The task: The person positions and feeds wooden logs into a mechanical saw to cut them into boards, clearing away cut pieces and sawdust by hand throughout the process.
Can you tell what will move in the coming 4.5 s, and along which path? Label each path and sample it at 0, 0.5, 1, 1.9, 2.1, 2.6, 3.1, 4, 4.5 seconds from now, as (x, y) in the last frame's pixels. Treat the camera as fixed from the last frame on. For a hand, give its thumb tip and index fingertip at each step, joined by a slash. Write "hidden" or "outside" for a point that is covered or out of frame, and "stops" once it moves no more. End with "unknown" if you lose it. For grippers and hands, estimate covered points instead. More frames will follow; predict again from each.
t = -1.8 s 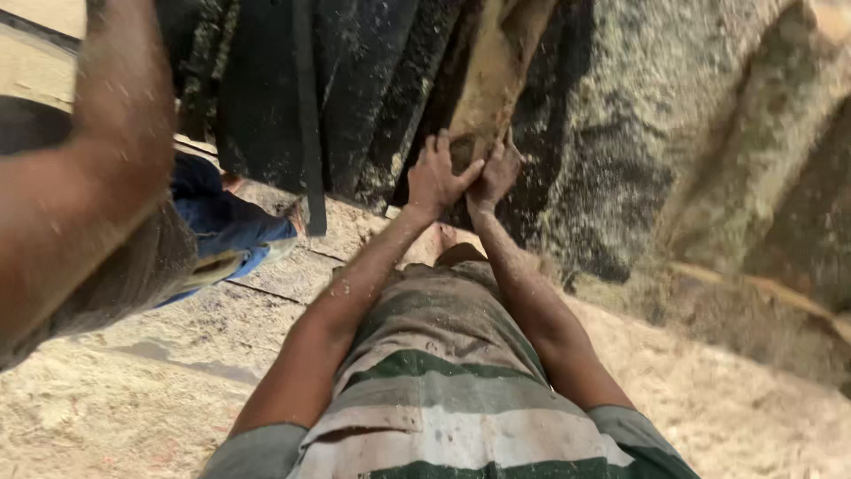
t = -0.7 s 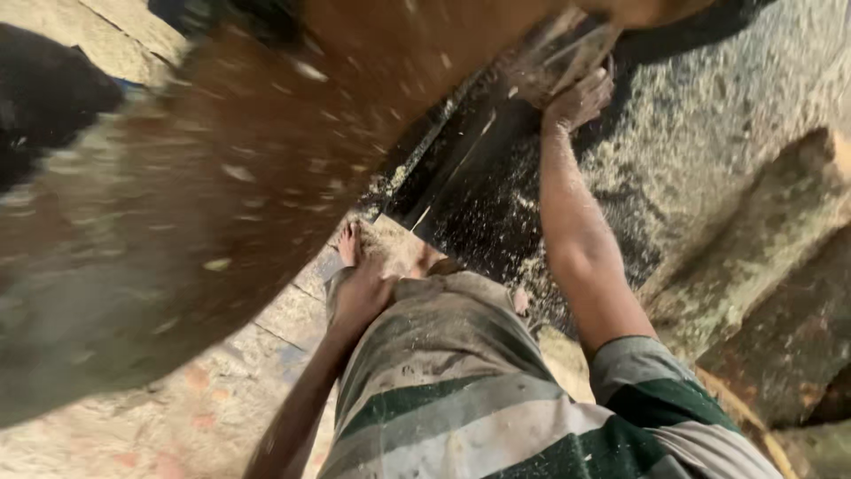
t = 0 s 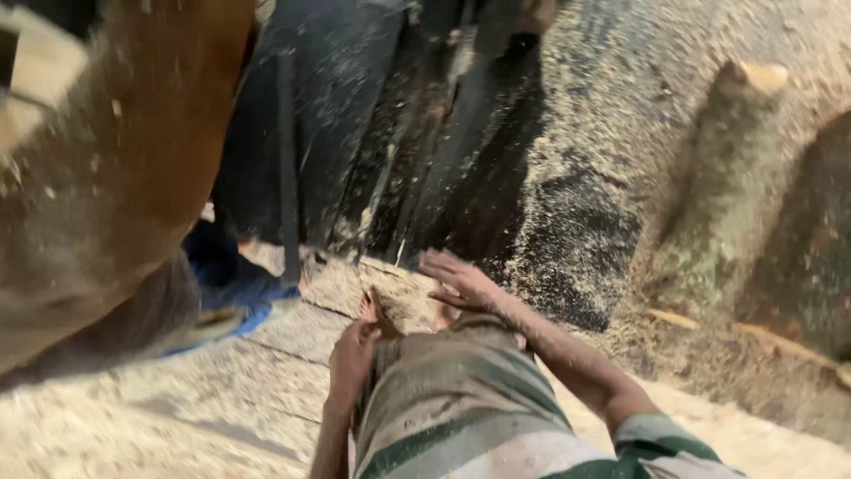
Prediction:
sawn brown log slab: (504, 90) (483, 113) (412, 139) (416, 92) (415, 89) (424, 83) (429, 76) hidden hidden
mottled bark-covered log: (715, 193) (715, 193) (715, 193) (715, 193) (715, 193) (715, 193) (715, 193) (667, 203) (581, 212)
left hand: (374, 325)/(365, 317) (388, 274)/(381, 254) (360, 261)/(364, 221) (380, 177)/(385, 141) (379, 174)/(384, 137) (393, 120)/(391, 95) (397, 87)/(401, 61) (284, 308)/(280, 307) (456, 295)/(452, 286)
right hand: (432, 287)/(425, 249) (472, 126)/(528, 100) (378, 173)/(436, 157) (406, 135)/(433, 137) (425, 134)/(435, 126) (441, 114)/(442, 107) (540, 271)/(556, 287) (647, 207)/(687, 208) (496, 280)/(569, 271)

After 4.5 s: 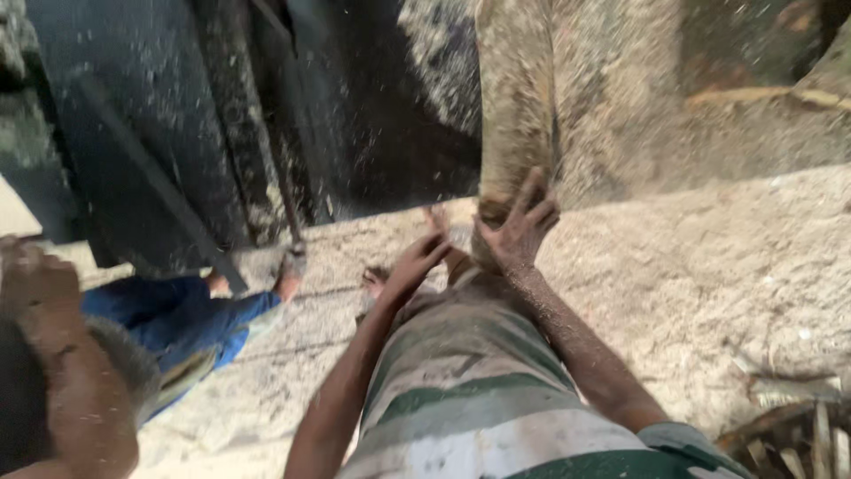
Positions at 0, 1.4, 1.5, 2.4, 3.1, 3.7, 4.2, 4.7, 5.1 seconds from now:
mottled bark-covered log: (516, 113) (315, 214) (314, 203) (314, 81) (316, 64) (313, 12) outside outside outside
left hand: (444, 248)/(439, 237) (393, 307)/(385, 288) (385, 301)/(386, 278) (379, 158)/(366, 162) (366, 136)/(387, 148) (343, 53)/(359, 80) (350, 121)/(303, 108) (367, 317)/(343, 324) (382, 263)/(368, 251)
right hand: (475, 215)/(538, 174) (368, 281)/(390, 236) (370, 271)/(391, 228) (355, 132)/(377, 95) (361, 97)/(394, 76) (351, 12)/(377, 9) outside (441, 147)/(485, 99) (426, 58)/(465, 25)

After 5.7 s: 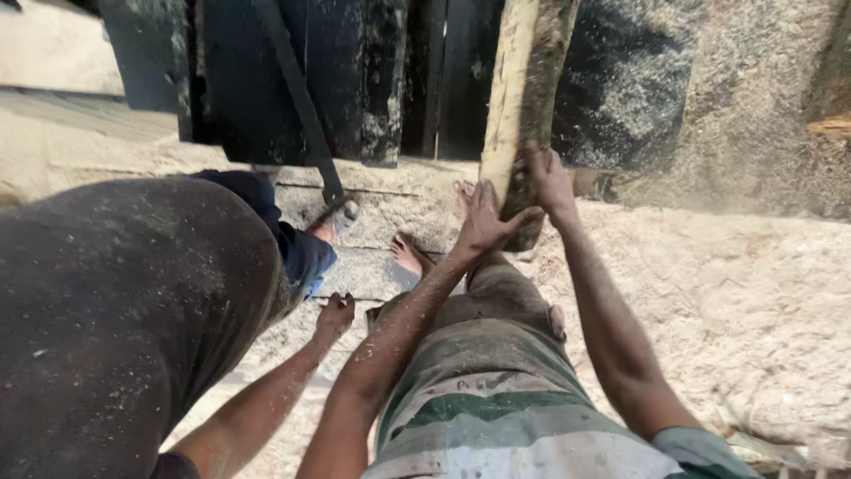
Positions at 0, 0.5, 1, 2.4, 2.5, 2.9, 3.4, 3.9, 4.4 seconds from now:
mottled bark-covered log: (527, 106) (489, 134) (500, 76) outside outside outside outside outside outside
left hand: (535, 212)/(482, 173) (458, 220)/(473, 222) (500, 226)/(451, 166) (519, 52)/(473, 36) (520, 39)/(475, 23) outside (498, 84)/(468, 61) (473, 179)/(445, 150) (424, 265)/(410, 255)
right hand: (532, 149)/(541, 149) (481, 216)/(512, 190) (493, 159)/(519, 142) (530, 39)/(542, 29) (529, 27)/(545, 18) outside outside outside (550, 112)/(587, 76)

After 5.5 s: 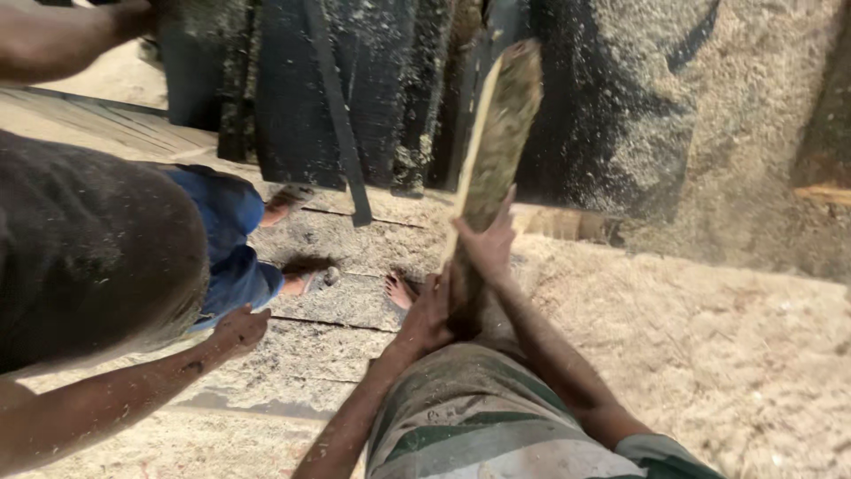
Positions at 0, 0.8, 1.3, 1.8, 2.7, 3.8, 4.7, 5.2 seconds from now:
mottled bark-covered log: (492, 173) (475, 74) (466, 75) (457, 68) (454, 1) hidden hidden (525, 117)
left hand: (454, 329)/(450, 265) (446, 210)/(446, 167) (439, 177)/(438, 116) (426, 154)/(426, 105) (418, 57)/(414, 31) (350, 332)/(331, 317) (354, 320)/(350, 322) (371, 318)/(360, 314)
right hand: (451, 217)/(517, 185) (442, 124)/(504, 90) (445, 74)/(503, 61) (482, 114)/(486, 104) (501, 203)/(507, 171) (666, 221)/(710, 237) (552, 284)/(555, 288) (501, 162)/(562, 140)

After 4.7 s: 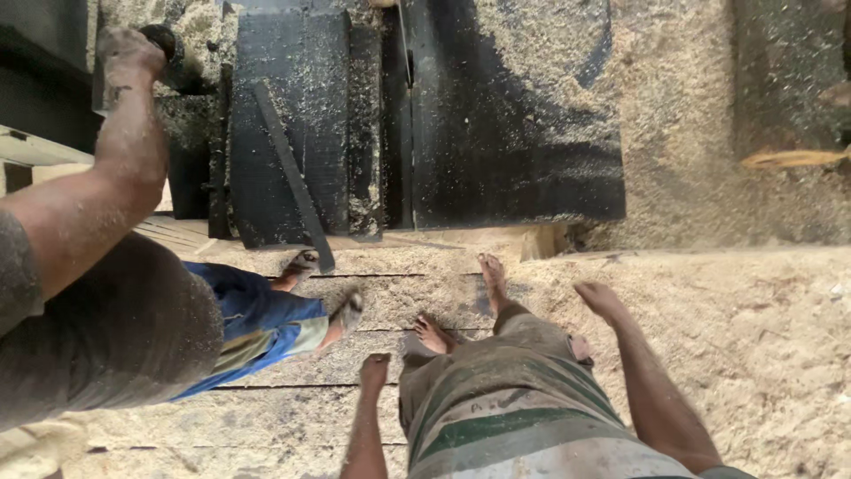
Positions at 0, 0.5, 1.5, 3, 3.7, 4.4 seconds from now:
mottled bark-covered log: hidden (512, 136) (441, 172) hidden (479, 133) (405, 158)
left hand: (392, 348)/(389, 350) (407, 343)/(396, 341) (448, 256)/(453, 259) (393, 358)/(389, 359) (379, 310)/(377, 312) (399, 242)/(410, 252)
right hand: (569, 281)/(574, 285) (498, 180)/(549, 151) (450, 230)/(463, 205) unknown

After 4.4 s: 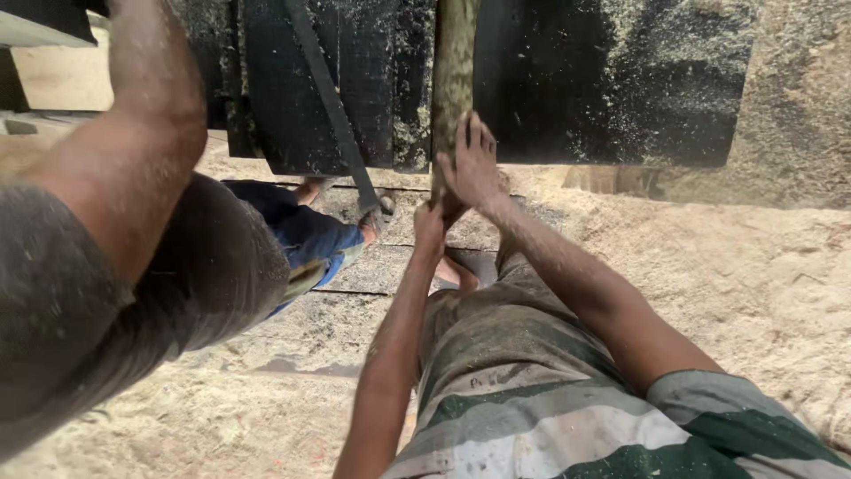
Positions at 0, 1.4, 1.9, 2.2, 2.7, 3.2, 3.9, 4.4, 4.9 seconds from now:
mottled bark-covered log: (455, 87) (430, 31) hidden hidden hidden hidden hidden hidden hidden
greenish knotty log: hidden hidden hidden outside outside outside (712, 99) (645, 100) (568, 53)
left hand: (441, 190)/(452, 198) (421, 307)/(420, 315) (432, 317)/(429, 321) (422, 291)/(416, 289) (440, 282)/(431, 282) (459, 252)/(448, 249) (595, 251)/(565, 222) (581, 264)/(572, 227) (517, 186)/(494, 187)
right hand: (439, 154)/(465, 112) (434, 97)/(456, 67) (468, 99)/(482, 52) (628, 154)/(678, 127) outside (809, 176)/outside (680, 179)/(738, 164) (611, 225)/(647, 196) (489, 200)/(546, 152)

